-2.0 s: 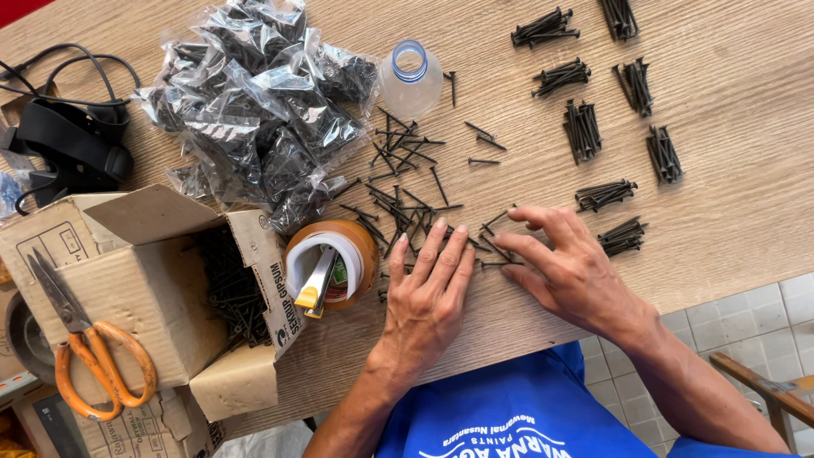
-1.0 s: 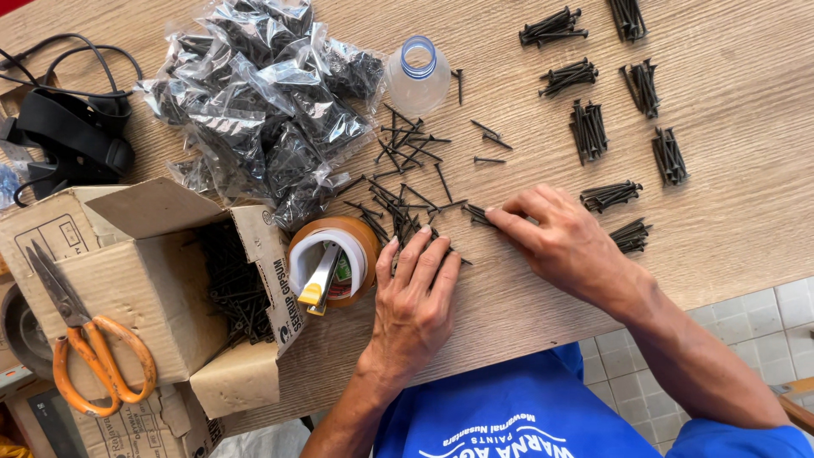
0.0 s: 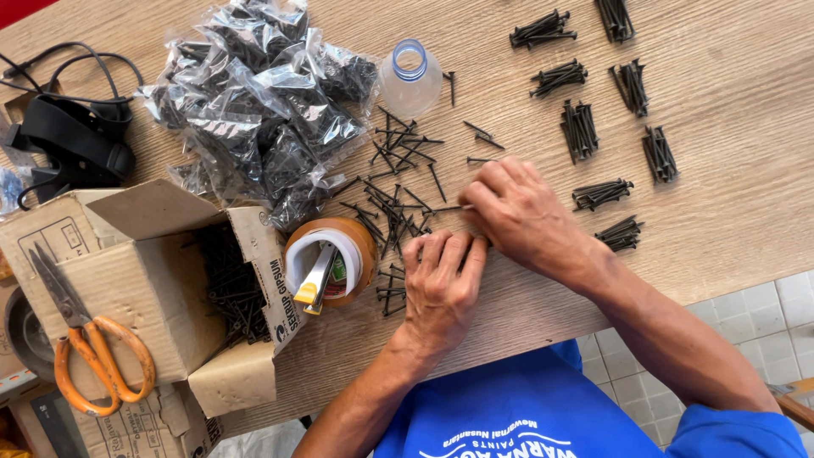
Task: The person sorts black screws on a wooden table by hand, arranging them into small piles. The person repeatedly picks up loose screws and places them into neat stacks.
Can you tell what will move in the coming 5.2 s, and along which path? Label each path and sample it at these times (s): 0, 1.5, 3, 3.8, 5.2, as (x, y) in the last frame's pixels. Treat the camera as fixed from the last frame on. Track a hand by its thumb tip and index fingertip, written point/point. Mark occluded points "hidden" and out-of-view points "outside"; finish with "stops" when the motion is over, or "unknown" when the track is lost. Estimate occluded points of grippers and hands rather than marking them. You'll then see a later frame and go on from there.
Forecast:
bunch of black screws: hidden (478, 240) (441, 243) (439, 216) (430, 230)
left hand: (474, 251)/(486, 241) (468, 252)/(469, 223) (423, 277)/(432, 271) stops
right hand: (462, 208)/(472, 204) (495, 245)/(488, 237) (439, 237)/(451, 221) (439, 226)/(442, 210) (436, 238)/(423, 221)

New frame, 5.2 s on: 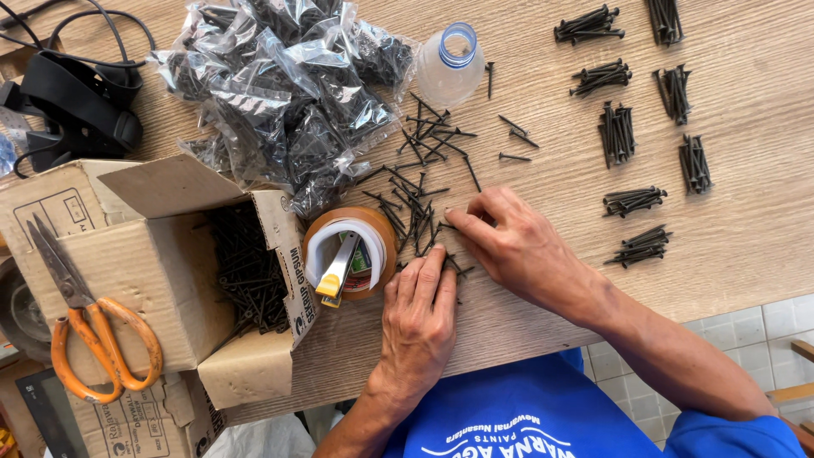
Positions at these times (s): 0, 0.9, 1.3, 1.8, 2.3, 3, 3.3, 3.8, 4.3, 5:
bunch of black screws: (454, 225) (461, 223) (462, 218) (466, 210) (482, 211) (480, 215) (484, 216) (484, 222) (526, 254) (633, 307)
left hand: (444, 279)/(450, 269) (443, 280)/(449, 272) (457, 285)/(452, 271) (461, 258)/(472, 246) (469, 246)/(482, 228) (459, 237)/(473, 227) (460, 232)/(483, 213) (469, 223)/(479, 198) (526, 278)/(506, 229) (617, 306)/(617, 298)
right hand: (459, 234)/(448, 215) (456, 232)/(455, 206) (447, 241)/(456, 199) (473, 217)/(462, 199) (487, 223)/(481, 205) (491, 219)/(477, 204) (492, 218)/(480, 205) (485, 223)/(478, 214) (528, 276)/(522, 239) (637, 319)/(624, 296)

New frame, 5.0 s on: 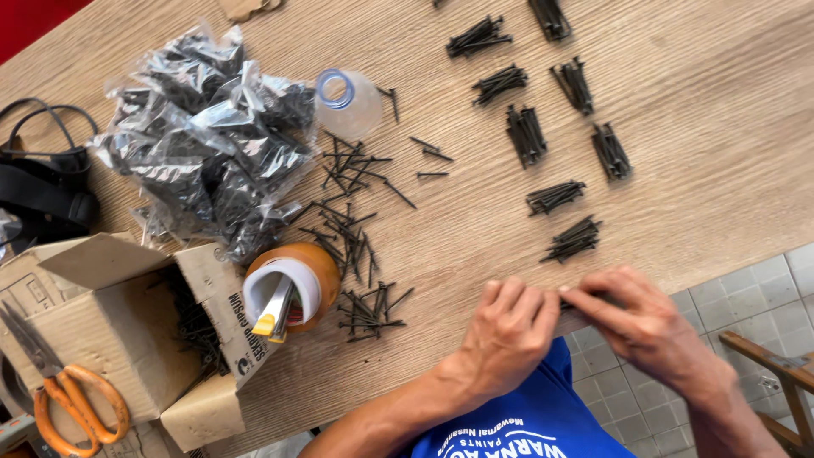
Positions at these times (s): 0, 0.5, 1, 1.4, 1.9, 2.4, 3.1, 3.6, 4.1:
bunch of black screws: (572, 300) (638, 217) stops
bunch of black screws: hidden hidden hidden hidden (376, 302) (456, 264) (455, 269) (454, 268) (447, 298)
left hand: (550, 303)/(551, 294) (628, 290)/(614, 277) (592, 297)/(577, 272) (539, 302)/(526, 276) (381, 336)/(367, 311) (413, 308)/(401, 288) (434, 300)/(433, 284) (426, 329)/(414, 319) (439, 317)/(448, 303)
right hand: (584, 310)/(565, 290) (634, 221)/(652, 202) (623, 216)/(651, 196) (628, 222)/(665, 199) (420, 297)/(376, 295) (467, 271)/(460, 252) (459, 275)/(454, 259) (461, 273)/(452, 260) (429, 266)/(418, 252)

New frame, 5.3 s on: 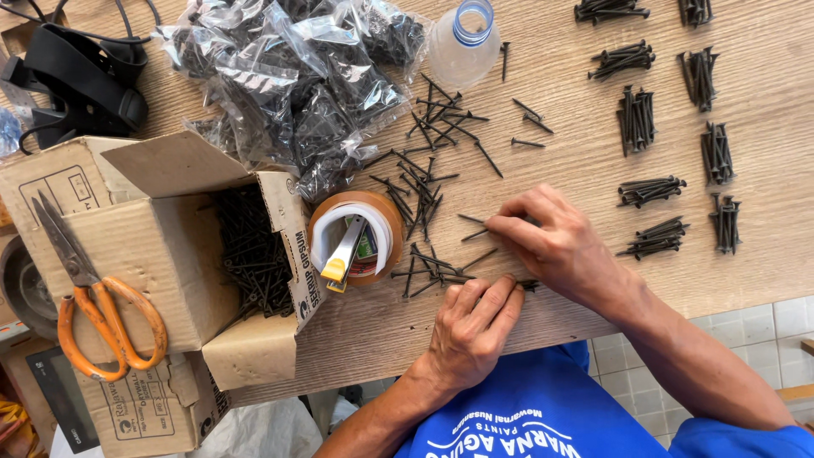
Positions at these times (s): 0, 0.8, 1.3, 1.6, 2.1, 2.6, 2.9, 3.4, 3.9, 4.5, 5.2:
bunch of black screws: (523, 285) (521, 289) (520, 291) (520, 292) (524, 290) (525, 281) (527, 279) (594, 302) outside outside outside
left hand: (508, 299)/(519, 288) (509, 304)/(518, 292) (505, 300)/(518, 294) (505, 302)/(517, 294) (509, 301)/(519, 294) (511, 299)/(520, 285) (505, 291)/(516, 266) (555, 312)/(573, 294) (785, 294)/(786, 270) outside outside
right hand: (496, 231)/(489, 222) (504, 234)/(518, 217) (477, 170)/(487, 168) (465, 163)/(463, 152) (483, 163)/(487, 136) (507, 250)/(503, 230) (525, 294)/(517, 270) (587, 312)/(567, 295) (792, 286)/(778, 264) outside outside

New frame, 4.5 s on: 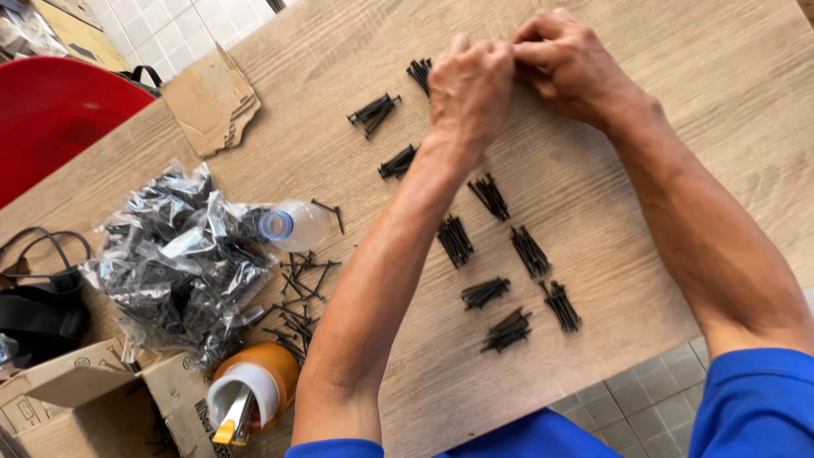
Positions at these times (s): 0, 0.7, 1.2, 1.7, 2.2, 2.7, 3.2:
bunch of black screws: (515, 66) (486, 49) (486, 46) (440, 77) hidden hidden hidden
few loose black screws: hidden hidden hidden hidden (340, 393) (380, 355) (385, 364)
left hand: (501, 60)/(499, 70) (468, 59)/(472, 37) (483, 71)/(474, 31) (444, 171)/(429, 139) (314, 417)/(311, 394) (317, 422)/(326, 404) (356, 393)/(362, 379)
right hand: (512, 70)/(510, 60) (489, 57)/(476, 40) (491, 58)/(474, 27) (458, 161)/(441, 157) (342, 412)/(337, 384) (385, 373)/(386, 369) (405, 374)/(399, 375)

